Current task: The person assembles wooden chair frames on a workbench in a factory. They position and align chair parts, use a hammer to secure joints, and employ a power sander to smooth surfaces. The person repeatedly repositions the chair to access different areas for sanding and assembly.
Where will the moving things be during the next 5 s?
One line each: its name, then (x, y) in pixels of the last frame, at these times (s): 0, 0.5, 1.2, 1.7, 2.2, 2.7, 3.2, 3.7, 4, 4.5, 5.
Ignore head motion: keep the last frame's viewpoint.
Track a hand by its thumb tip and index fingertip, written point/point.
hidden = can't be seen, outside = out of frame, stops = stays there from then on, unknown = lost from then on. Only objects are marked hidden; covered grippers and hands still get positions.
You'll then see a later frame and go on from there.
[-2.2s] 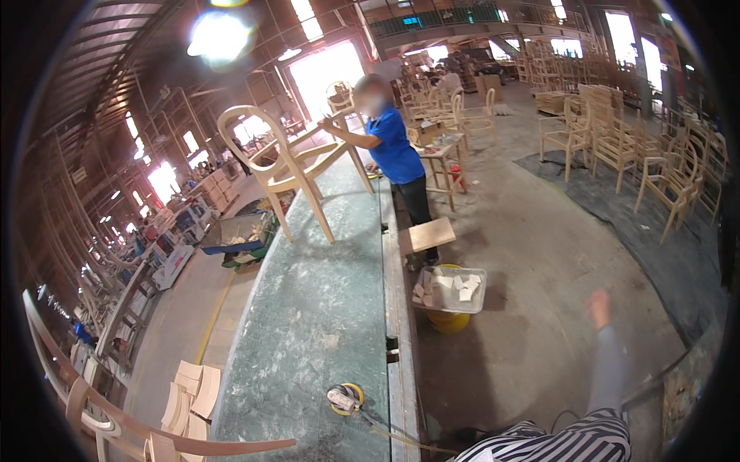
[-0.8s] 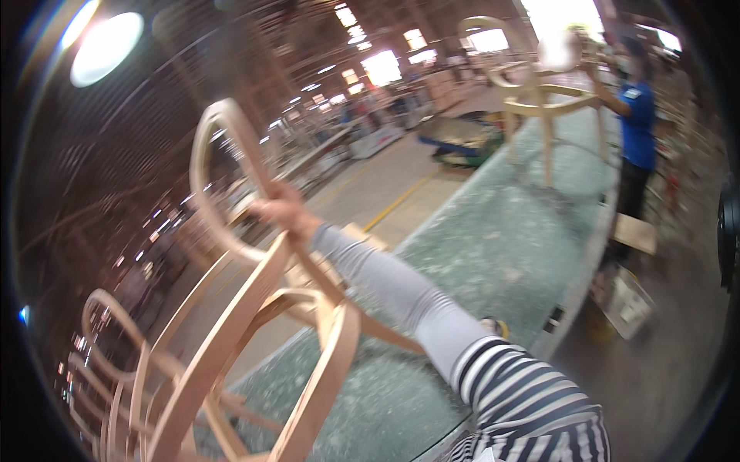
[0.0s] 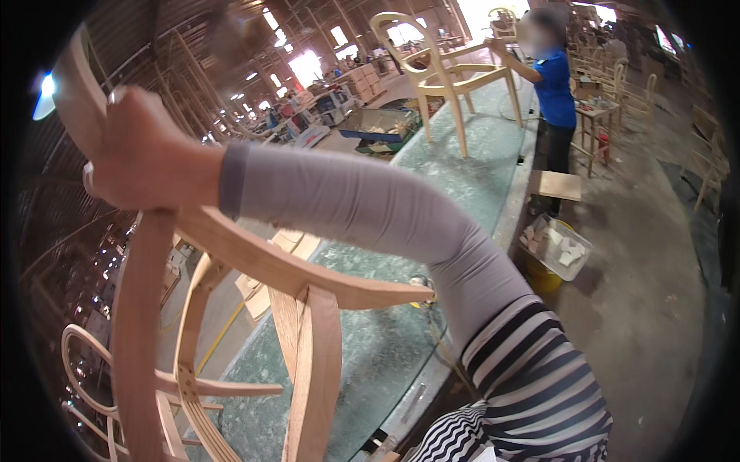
wooden armchair frame with oval back: (225, 341) hidden (716, 206) hidden hidden hidden hidden hidden hidden hidden hidden
left hand: (214, 428)/(220, 430) (398, 299)/(389, 303) (621, 157)/(614, 162) (720, 206)/(716, 200) unknown

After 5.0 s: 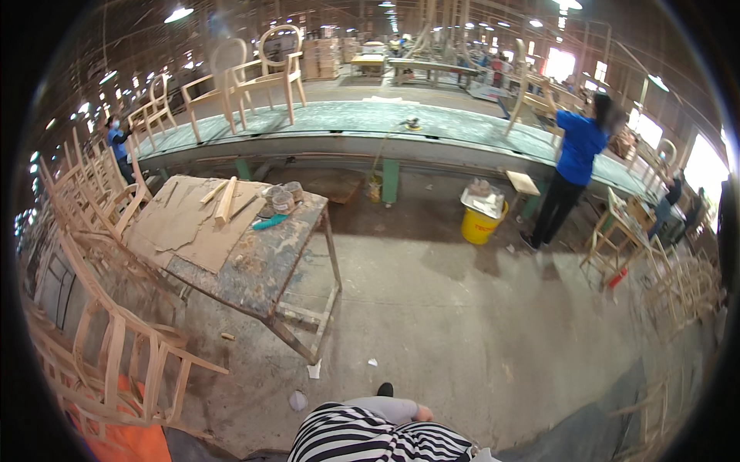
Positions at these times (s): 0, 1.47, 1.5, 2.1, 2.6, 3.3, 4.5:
wooden armchair frame with oval back: (268, 76) (268, 76) (268, 76) (268, 76) (268, 76) (295, 77) (322, 76)
left hand: (424, 429)/(426, 423) (339, 137)/(338, 135) (337, 132)/(336, 129) (314, 87)/(314, 83) (302, 58)/(301, 51) (310, 59)/(309, 55) (319, 61)/(319, 56)
right hand: (512, 441)/(510, 444) (388, 185)/(390, 187) (385, 181)/(386, 183) (360, 126)/(361, 124) (360, 127)/(364, 125) (362, 127)/(366, 125) (342, 80)/(347, 74)

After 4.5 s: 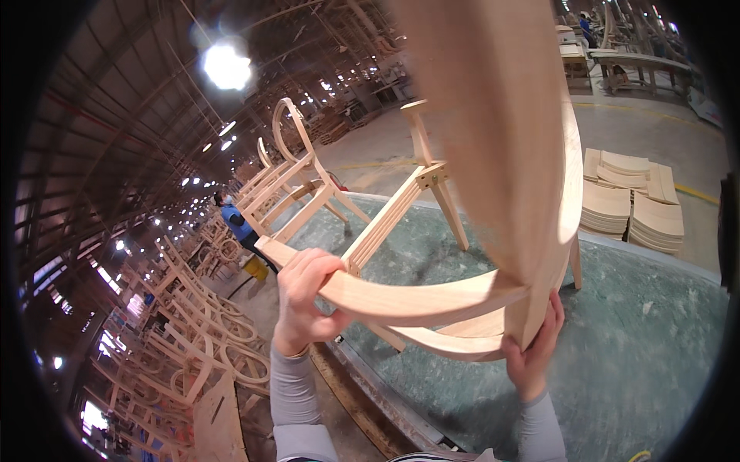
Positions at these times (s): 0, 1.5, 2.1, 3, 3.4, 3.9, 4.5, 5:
wooden armchair frame with oval back: (445, 254) (471, 237) (471, 266) (408, 294) (413, 282) (373, 319) (351, 311) (344, 311)
orbital sander with yellow pad: hidden hidden hidden hidden hidden (611, 435) (475, 337) (464, 337)
left hand: (351, 297)/(343, 268) (352, 170)/(371, 155) (554, 275)/(519, 258) (501, 298)/(464, 291) (385, 316)/(360, 310) (276, 244)/(305, 253) (293, 248)/(323, 258) (289, 251)/(322, 258)

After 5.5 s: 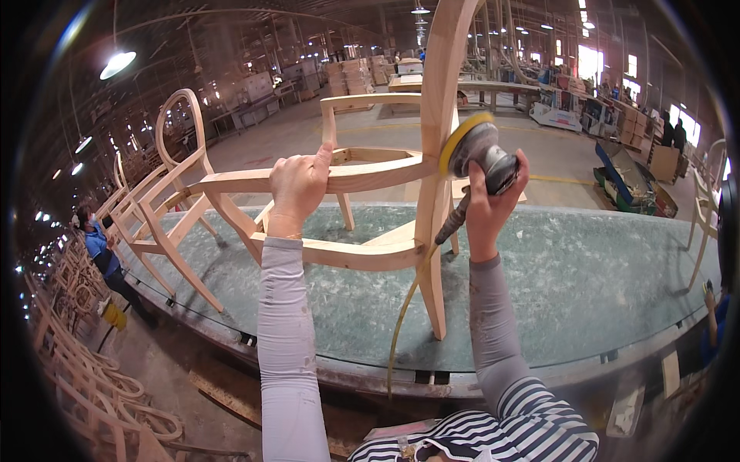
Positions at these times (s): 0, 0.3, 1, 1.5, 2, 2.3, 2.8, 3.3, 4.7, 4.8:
wooden armchair frame with oval back: (361, 206) (363, 203) (370, 198) (371, 199) (374, 201) (365, 204) (362, 211) (356, 212) (403, 202) (405, 202)
orbital sander with yellow pad: (481, 155) (480, 152) (497, 191) (504, 185) (504, 181) (480, 144) (490, 141) (470, 153) (550, 189) (554, 189)
left hand: (329, 144)/(320, 175) (325, 143)/(321, 173) (317, 145)/(309, 174) (311, 147)/(305, 178) (315, 148)/(308, 177) (324, 148)/(318, 178) (333, 145)/(324, 177) (332, 146)/(321, 179) (427, 169)/(407, 164) (429, 169)/(410, 162)
right hand: (471, 167)/(513, 153) (467, 166)/(510, 149) (446, 224)/(471, 191) (445, 224)/(468, 194) (450, 220)/(489, 188) (458, 167)/(504, 142) (479, 155)/(525, 139) (459, 172)/(506, 153) (502, 201)/(532, 185) (505, 202)/(534, 186)

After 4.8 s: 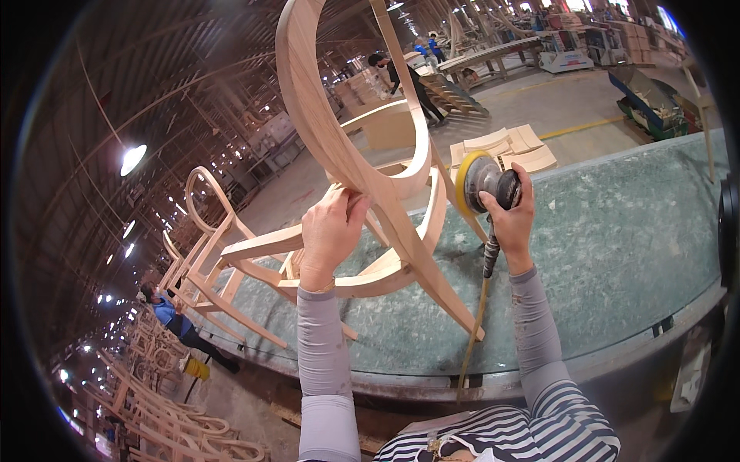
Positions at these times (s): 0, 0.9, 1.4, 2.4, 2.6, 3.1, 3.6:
wooden armchair frame with oval back: (361, 237) (340, 243) (341, 243) (340, 243) (335, 244) (334, 241) (359, 231)
orbital sander with yellow pad: (487, 184) (398, 174) (398, 206) (447, 159) (411, 193) (454, 161) (537, 324)
left hand: (372, 200)/(359, 197) (321, 235)/(311, 229) (315, 243)/(309, 233) (309, 235)/(305, 225) (307, 239)/(304, 230) (315, 237)/(309, 228) (372, 189)/(363, 191)
right hand: (484, 195)/(513, 165) (396, 190)/(421, 147) (396, 229)/(410, 195) (425, 189)/(450, 163) (398, 225)/(407, 200) (443, 169)/(465, 136) (529, 331)/(549, 307)

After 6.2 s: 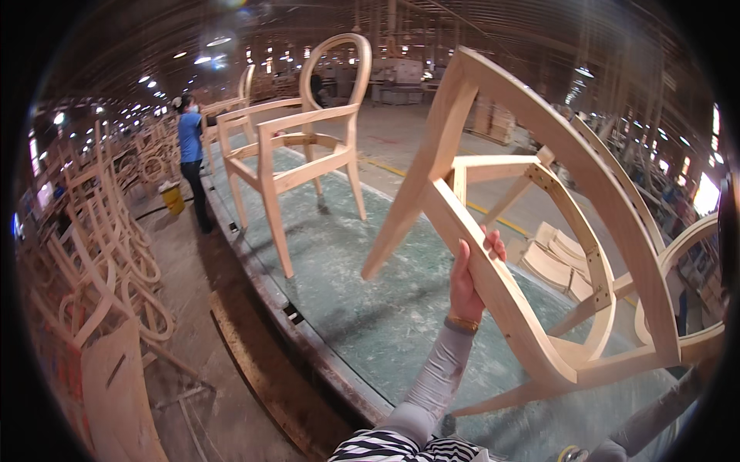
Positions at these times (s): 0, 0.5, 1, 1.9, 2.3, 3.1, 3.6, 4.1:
wooden armchair frame with oval back: (549, 260) (614, 291) (623, 327) (567, 307) (559, 302) (550, 304) (546, 293) (537, 291)
orbital sander with yellow pad: (571, 455) (571, 455) (571, 455) (571, 455) (571, 455) outside (587, 430) (604, 369)
left hand: (458, 242)/(483, 228) (525, 212)/(560, 198) (584, 198)/(586, 200) (561, 251)/(553, 234) (589, 335)/(574, 323) (590, 343)/(573, 325) (546, 336)/(559, 305) (541, 347)/(545, 321)

